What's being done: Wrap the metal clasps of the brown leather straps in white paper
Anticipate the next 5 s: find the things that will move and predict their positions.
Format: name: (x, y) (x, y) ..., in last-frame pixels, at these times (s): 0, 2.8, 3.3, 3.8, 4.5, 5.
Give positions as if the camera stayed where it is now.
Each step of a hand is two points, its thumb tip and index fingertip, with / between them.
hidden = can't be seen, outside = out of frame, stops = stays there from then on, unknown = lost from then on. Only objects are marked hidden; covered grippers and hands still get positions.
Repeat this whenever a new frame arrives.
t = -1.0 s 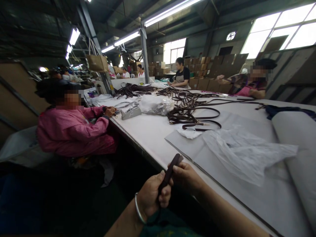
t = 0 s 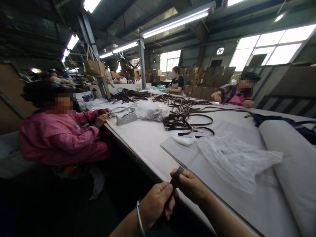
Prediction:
brown leather strap with metal clasp: (175, 180) hidden (147, 186) (129, 185) (159, 209) (149, 204)
long white paper strip: (185, 140) (181, 160) (164, 179) (165, 196) (175, 208) (190, 205)
right hand: (180, 176)/(173, 174) (179, 192)/(178, 195) (172, 224)/(165, 196) (196, 201)/(187, 201) (184, 187)/(167, 190) (209, 167)/(203, 159)

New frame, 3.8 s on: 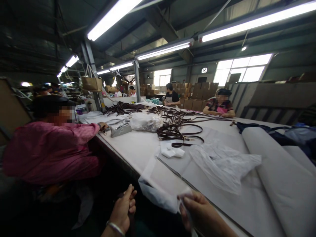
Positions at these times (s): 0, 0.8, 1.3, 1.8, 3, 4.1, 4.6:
brown leather strap with metal clasp: (123, 196) (153, 215) (143, 212) (134, 210) (124, 175) (140, 193) (154, 189)
long white paper strip: (156, 192) (165, 205) (179, 201) (188, 189) (139, 193) (163, 190) (169, 182)
left hand: (132, 186)/(133, 189) (165, 223)/(167, 235) unknown
right hand: (185, 200)/(178, 203) (175, 191)/(161, 196) (197, 170)/(192, 164) (189, 172)/(188, 171) outside (169, 189)/(162, 183) (176, 170)/(168, 165)

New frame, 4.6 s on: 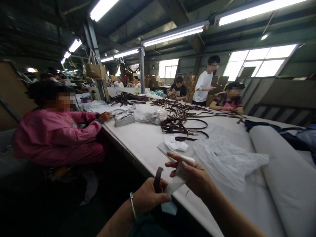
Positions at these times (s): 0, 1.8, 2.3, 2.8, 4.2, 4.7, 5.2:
brown leather strap with metal clasp: (158, 180) hidden hidden (159, 166) hidden hidden (170, 162)
long white paper strip: (179, 176) (212, 176) (217, 177) (225, 178) (232, 179) (225, 178) (233, 192)
right hand: (182, 163)/(174, 158) (218, 162)/(212, 167) unknown

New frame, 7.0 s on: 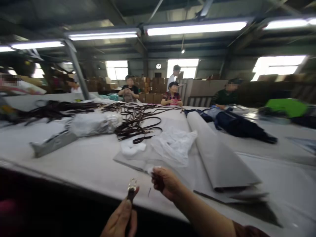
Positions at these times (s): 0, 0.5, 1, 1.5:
brown leather strap with metal clasp: (131, 195) (138, 206) (134, 202) (137, 195)
small piece of white paper: (153, 172) (145, 179) (138, 184) (145, 172)
left hand: (129, 204)/(135, 195) (137, 209)/(145, 204) (138, 197)/(144, 207) (134, 205)/(135, 218)
right hand: (152, 168)/(152, 176) (145, 175)/(147, 180) (134, 195)/(139, 204) (141, 180)/(146, 189)

